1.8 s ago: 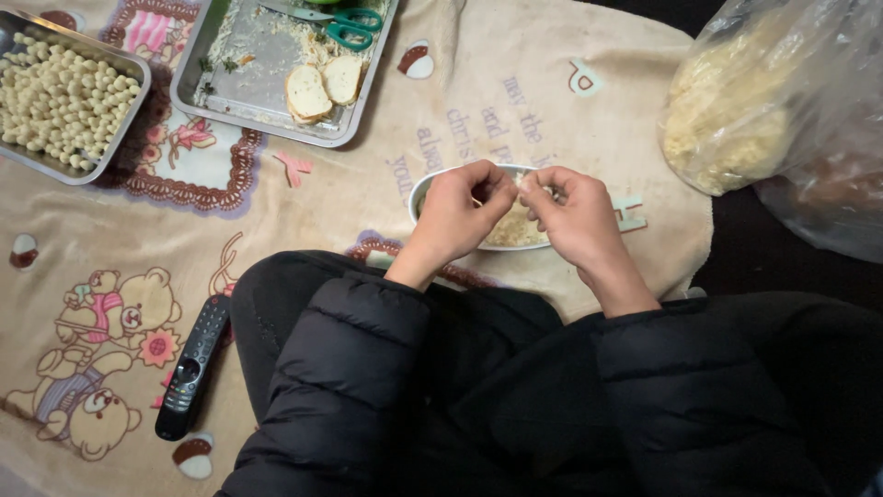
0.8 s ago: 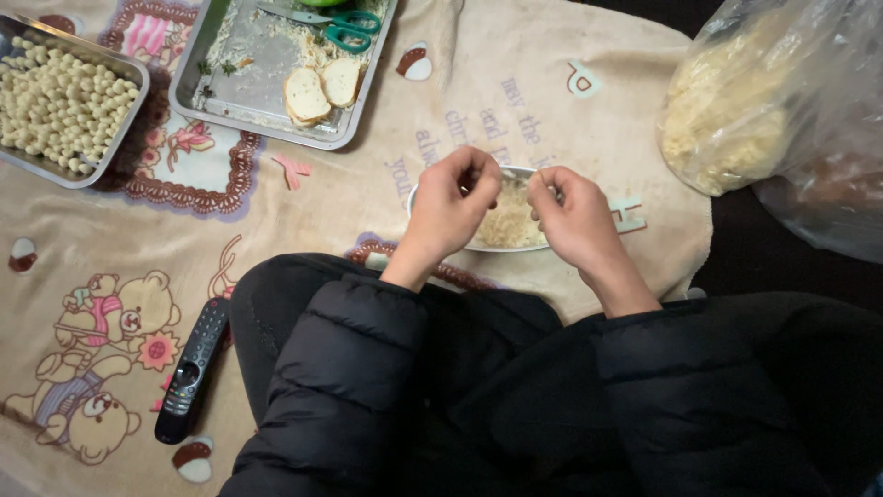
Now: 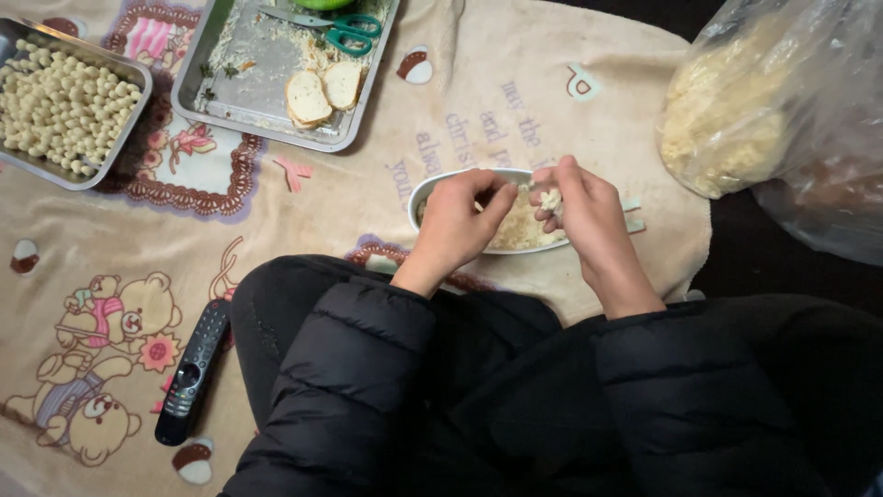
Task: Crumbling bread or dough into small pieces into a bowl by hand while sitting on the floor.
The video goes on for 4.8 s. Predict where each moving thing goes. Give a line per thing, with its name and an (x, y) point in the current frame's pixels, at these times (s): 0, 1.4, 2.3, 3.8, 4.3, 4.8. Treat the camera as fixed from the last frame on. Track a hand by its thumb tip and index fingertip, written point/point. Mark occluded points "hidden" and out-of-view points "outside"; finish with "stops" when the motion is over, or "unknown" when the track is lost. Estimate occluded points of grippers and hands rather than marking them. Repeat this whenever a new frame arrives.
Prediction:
clump of pale dough shreds: (549, 199) (519, 193) (515, 194) (516, 191) (524, 191) (544, 198)
right hand: (568, 157)/(534, 180) (521, 194)/(520, 192) (520, 188)/(512, 198) (519, 193)/(517, 195) (520, 187)/(521, 192) (515, 202)/(516, 199)

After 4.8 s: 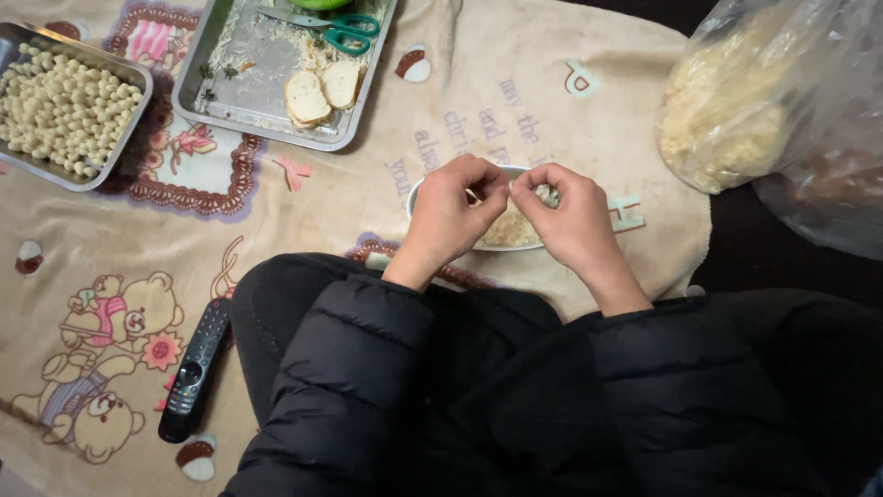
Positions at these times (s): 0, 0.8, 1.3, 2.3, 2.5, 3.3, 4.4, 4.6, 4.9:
clump of pale dough shreds: (544, 192) (541, 195) (553, 189) (552, 195) (544, 196) (552, 190) (531, 203) (520, 202) (518, 198)
left hand: (502, 194)/(501, 187) (504, 196)/(500, 192) (493, 178)/(494, 182) (497, 187)/(496, 186) (503, 199)/(499, 197) (507, 189)/(504, 192) (515, 204)/(512, 197) (509, 196)/(507, 189) (501, 182)/(503, 180)
right hand: (515, 196)/(516, 193) (514, 197)/(515, 197) (534, 176)/(529, 192) (523, 184)/(520, 194) (514, 195)/(514, 199) (529, 184)/(524, 192) (538, 183)/(525, 174) (525, 201)/(520, 181) (525, 188)/(516, 184)

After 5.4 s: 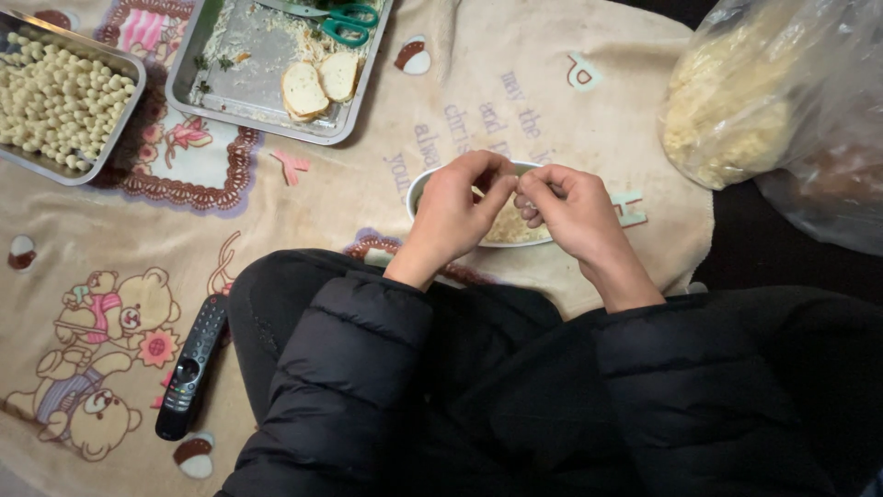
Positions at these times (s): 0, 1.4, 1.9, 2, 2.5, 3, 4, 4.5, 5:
clump of pale dough shreds: (520, 191) (522, 191) (523, 178) (515, 180) (512, 181) (521, 181) (534, 176) (531, 171) (518, 181)
left hand: (509, 183)/(507, 174) (510, 198)/(508, 188) (498, 175)/(499, 173) (500, 178)/(499, 175) (501, 180)/(498, 179) (495, 170)/(490, 171) (491, 170)/(490, 172) (499, 182)/(493, 179) (510, 185)/(504, 172)
right hand: (523, 181)/(516, 189) (532, 193)/(526, 166) (535, 175)/(523, 170) (515, 181)/(512, 179) (514, 181)/(512, 181) (529, 171)/(523, 176) (544, 165)/(534, 173) (549, 156)/(536, 167) (525, 177)/(520, 185)

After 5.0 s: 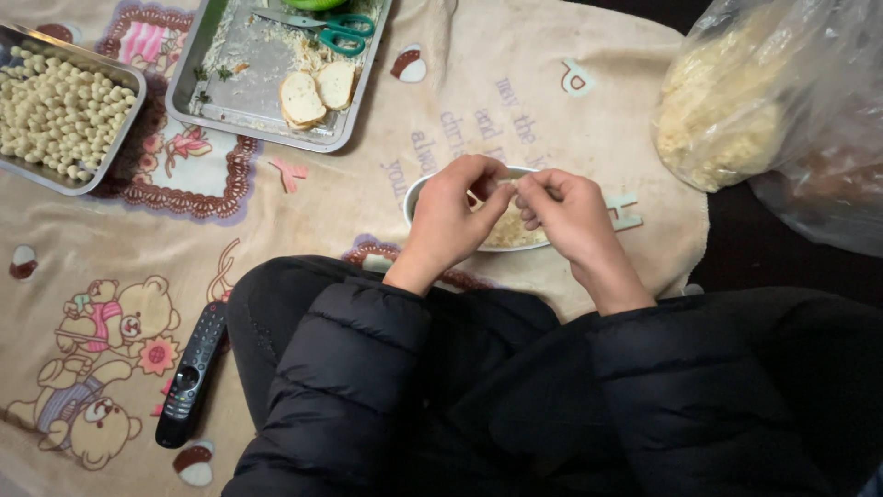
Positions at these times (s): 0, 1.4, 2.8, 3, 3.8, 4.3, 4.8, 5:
clump of pale dough shreds: (516, 186) (545, 189) (514, 198) (513, 198) (511, 186) (514, 188) (512, 188) (536, 188)

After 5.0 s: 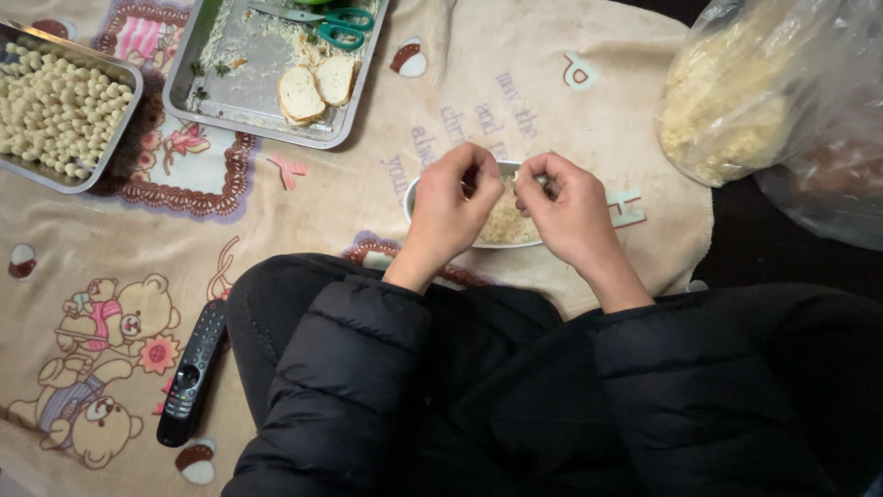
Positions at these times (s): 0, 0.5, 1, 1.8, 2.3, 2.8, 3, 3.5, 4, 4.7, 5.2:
clump of pale dough shreds: (538, 181) (540, 187) (536, 187) (554, 184) (534, 194) (522, 189) (527, 181) (510, 186) (518, 176) (518, 175) (539, 173)
left hand: (494, 179)/(493, 173) (502, 194)/(501, 188) (498, 191)/(496, 189) (501, 184)/(500, 181) (508, 189)/(506, 185) (504, 185)/(504, 181) (500, 179)/(500, 176) (497, 178)/(499, 177) (501, 184)/(503, 180) (505, 188)/(503, 184) (481, 160)/(489, 169)
right hand: (521, 179)/(517, 184) (512, 187)/(514, 194) (512, 189)/(511, 193) (533, 177)/(523, 179) (554, 159)/(528, 162) (534, 187)/(524, 171) (539, 187)/(530, 177) (509, 185)/(506, 184) (521, 177)/(518, 184) (517, 182)/(516, 186) (539, 175)/(535, 180)

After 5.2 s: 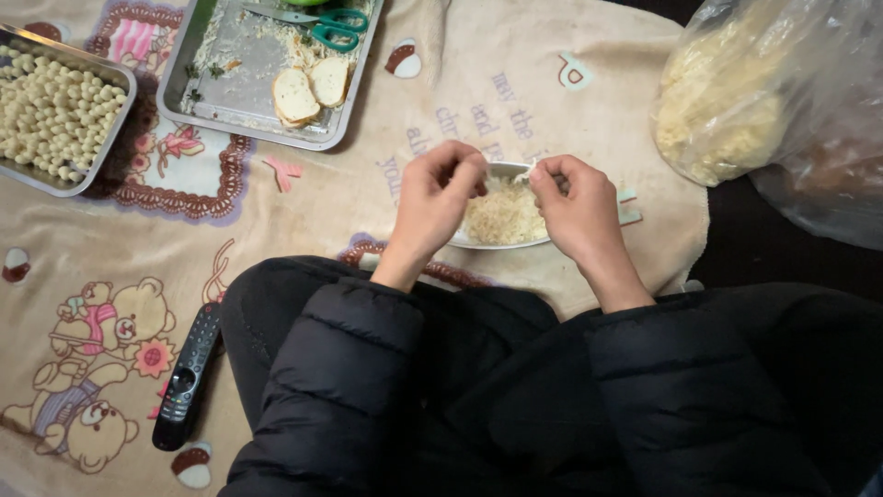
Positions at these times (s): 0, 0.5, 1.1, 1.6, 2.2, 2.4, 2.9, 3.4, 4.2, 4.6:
clump of pale dough shreds: (535, 175) (512, 177) (523, 176) (510, 182) (549, 187) (555, 187) (522, 211) (516, 191) (524, 188) (513, 196)
left hand: (478, 162)/(486, 171) (504, 192)/(498, 191) (500, 186)/(493, 179) (502, 191)/(497, 186) (502, 191)/(495, 186) (499, 188)/(495, 188) (507, 197)/(512, 186) (495, 177)/(493, 181) (486, 170)/(487, 170) (494, 176)/(493, 175)
right hand: (536, 177)/(532, 182) (515, 187)/(512, 189) (529, 180)/(522, 181) (511, 188)/(510, 190) (523, 187)/(527, 188) (526, 179)/(529, 180) (530, 188)/(520, 167) (526, 189)/(520, 167) (527, 184)/(520, 172) (509, 187)/(507, 193)

